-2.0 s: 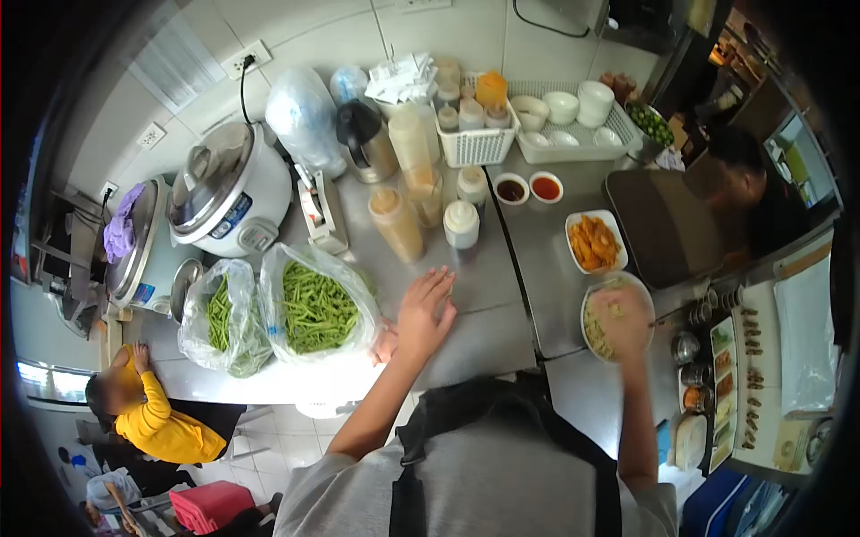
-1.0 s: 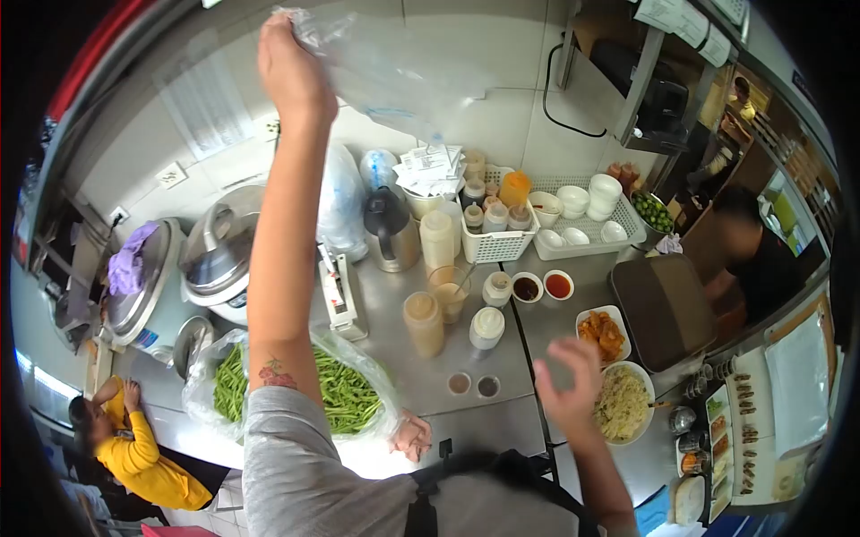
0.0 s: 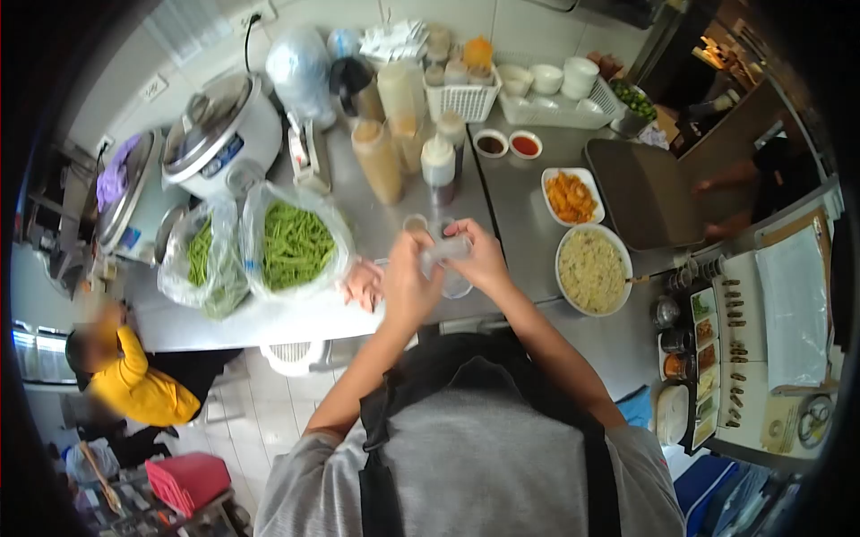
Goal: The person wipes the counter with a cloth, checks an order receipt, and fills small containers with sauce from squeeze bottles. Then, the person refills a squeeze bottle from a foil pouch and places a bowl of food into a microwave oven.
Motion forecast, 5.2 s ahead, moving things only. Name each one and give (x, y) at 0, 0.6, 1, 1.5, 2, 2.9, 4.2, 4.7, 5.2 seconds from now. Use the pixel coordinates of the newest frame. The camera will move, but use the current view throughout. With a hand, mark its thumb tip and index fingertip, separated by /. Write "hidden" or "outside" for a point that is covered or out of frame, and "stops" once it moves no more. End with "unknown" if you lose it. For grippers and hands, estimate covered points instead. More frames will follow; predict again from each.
small clear plastic bag: (447, 262) (434, 289) (437, 288) (423, 284) (429, 278) (432, 233) (409, 221) (416, 212) (422, 204)
small cup of light brown sauce: (415, 226) (415, 226) (415, 226) (413, 228) (451, 226) hidden (414, 228) (412, 225) (410, 222)
left hand: (437, 264)/(425, 239) (416, 303)/(399, 250) (406, 287)/(416, 257) (402, 294)/(402, 287) (408, 286)/(409, 270) (423, 234)/(420, 215) (401, 220)/(400, 216) (406, 214)/(411, 192) (407, 209)/(415, 189)
right hand: (447, 256)/(451, 233) (451, 284)/(454, 260) (466, 285)/(460, 274) (409, 238)/(410, 211) (440, 234)/(446, 209) (511, 99)/(512, 90) (418, 193)/(409, 184) (410, 212)/(406, 200) (623, 110)/(627, 104)

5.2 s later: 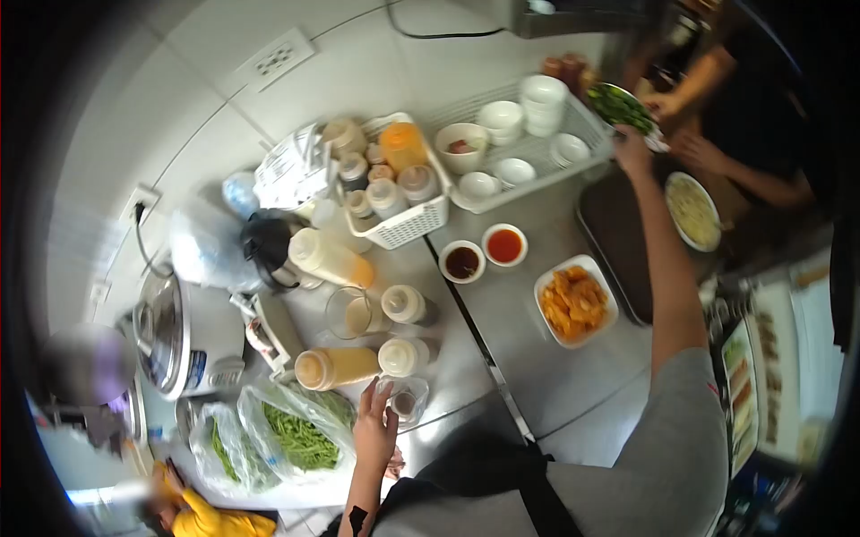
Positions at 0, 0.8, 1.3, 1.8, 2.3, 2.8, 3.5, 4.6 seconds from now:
small clear plastic bag: (404, 400) (390, 397) (393, 404) (372, 421) (389, 434) (380, 446) (404, 475) outside
small green calamansi: hidden hidden (559, 272) (370, 430) hidden hidden hidden hidden
left hand: (391, 410)/(391, 385) (380, 415)/(374, 387) (381, 428)/(369, 401) (368, 446)/(354, 419) (353, 444)/(363, 432) (375, 449)/(373, 431) (402, 457)/(407, 439) outside
right hand: (613, 140)/(615, 128) (625, 113)/(624, 103) (566, 274)/(561, 252) (375, 436)/(361, 417) (409, 418)/(407, 410) (389, 450)/(385, 434) (385, 469)/(381, 466) outside

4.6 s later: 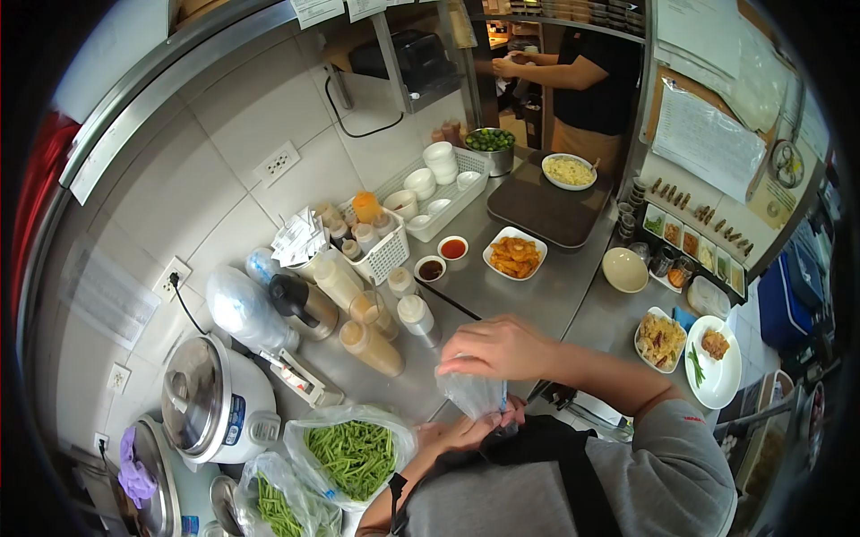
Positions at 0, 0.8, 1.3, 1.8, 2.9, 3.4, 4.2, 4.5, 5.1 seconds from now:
small clear plastic bag: (477, 393) (470, 394) (492, 384) (476, 372) (490, 421) (464, 383) (474, 355) stops
wooden clothespin: hidden hidden hidden hidden hidden hidden (684, 196) (695, 252) (673, 302)
left hand: (501, 412)/(509, 418) (456, 381)/(455, 374) (460, 384)/(463, 376) (440, 380)/(446, 371) (469, 415)/(470, 412) (435, 394)/(430, 391) (440, 400)/(416, 408) (548, 352)/(525, 341) (747, 354)/(784, 325)
right hand: (455, 372)/(450, 360) (496, 374)/(514, 379) (464, 363)/(456, 367) (455, 388)/(448, 370) (475, 413)/(475, 409) (607, 281)/(605, 268) (680, 196)/(682, 193) (700, 246)/(697, 251) (671, 299)/(670, 298)

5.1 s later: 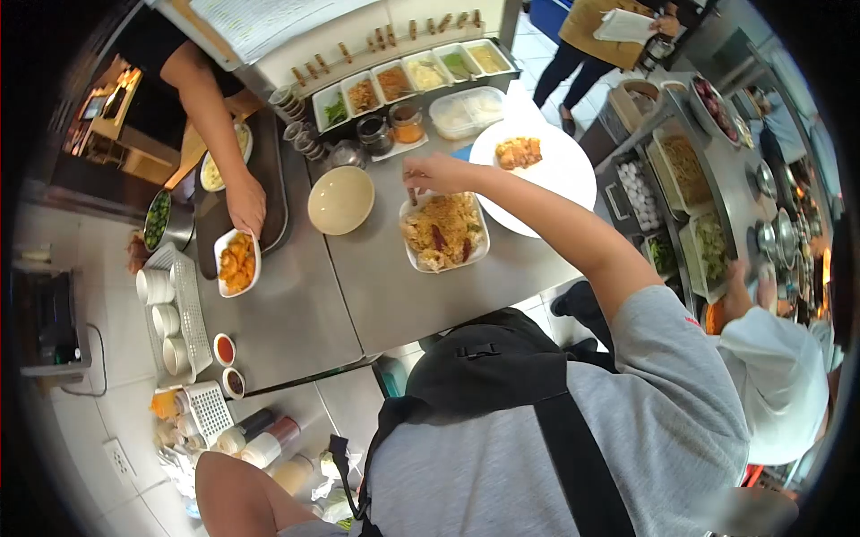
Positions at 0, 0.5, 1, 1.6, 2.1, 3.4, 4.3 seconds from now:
wooden clothespin: (411, 192) (409, 192) (398, 199) (274, 305) (225, 290) stops
square white dish of fried food with dried chilies: (445, 230) (445, 230) (443, 227) (321, 315) (263, 299) stops
right hand: (409, 187)/(409, 181) (500, 237)/(501, 248) (483, 239)/(478, 240) (344, 305)/(348, 320) (326, 315)/(335, 315) (322, 349)/(321, 347) (317, 319)/(318, 316)

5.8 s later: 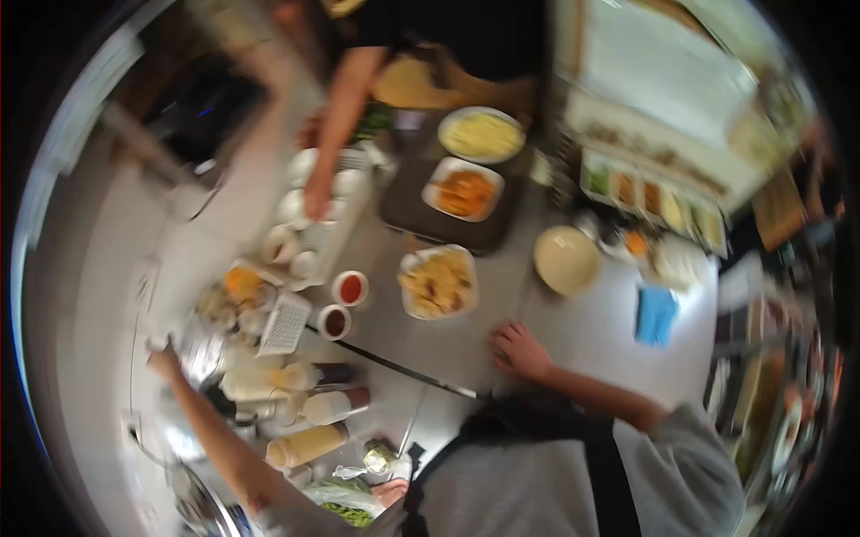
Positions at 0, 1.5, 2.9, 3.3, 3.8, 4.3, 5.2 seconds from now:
left hand: (170, 333)/(148, 337) (469, 523)/(461, 516) outside outside outside outside outside
right hand: (498, 357)/(493, 344) (425, 484)/(418, 474) (392, 527)/(387, 521) (392, 496)/(390, 483) outside outside outside

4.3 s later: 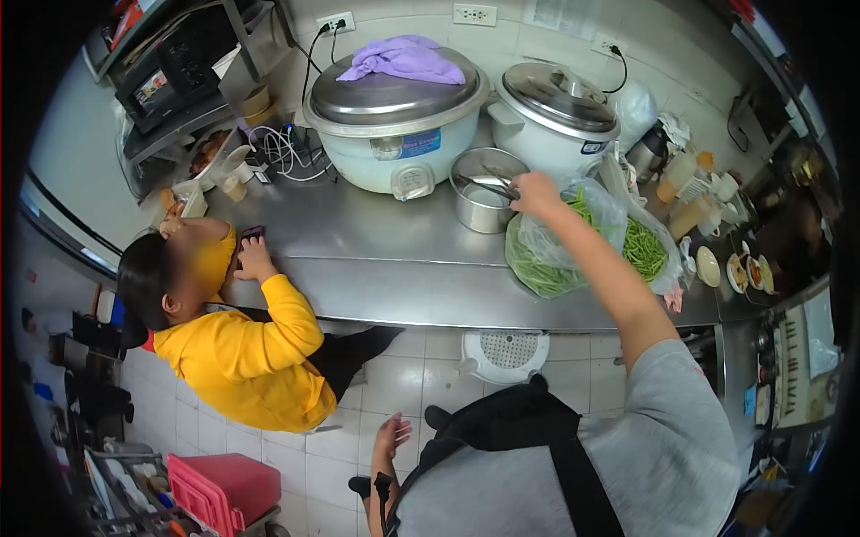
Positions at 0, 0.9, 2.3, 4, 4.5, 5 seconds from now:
silver foil pouch: hidden hidden hidden hidden (738, 316) (737, 442)
left hand: (394, 415)/(399, 412) (467, 365)/(469, 366) unknown
right hand: (515, 199)/(515, 186) (545, 306)/(535, 299) (432, 259)/(429, 250) unknown

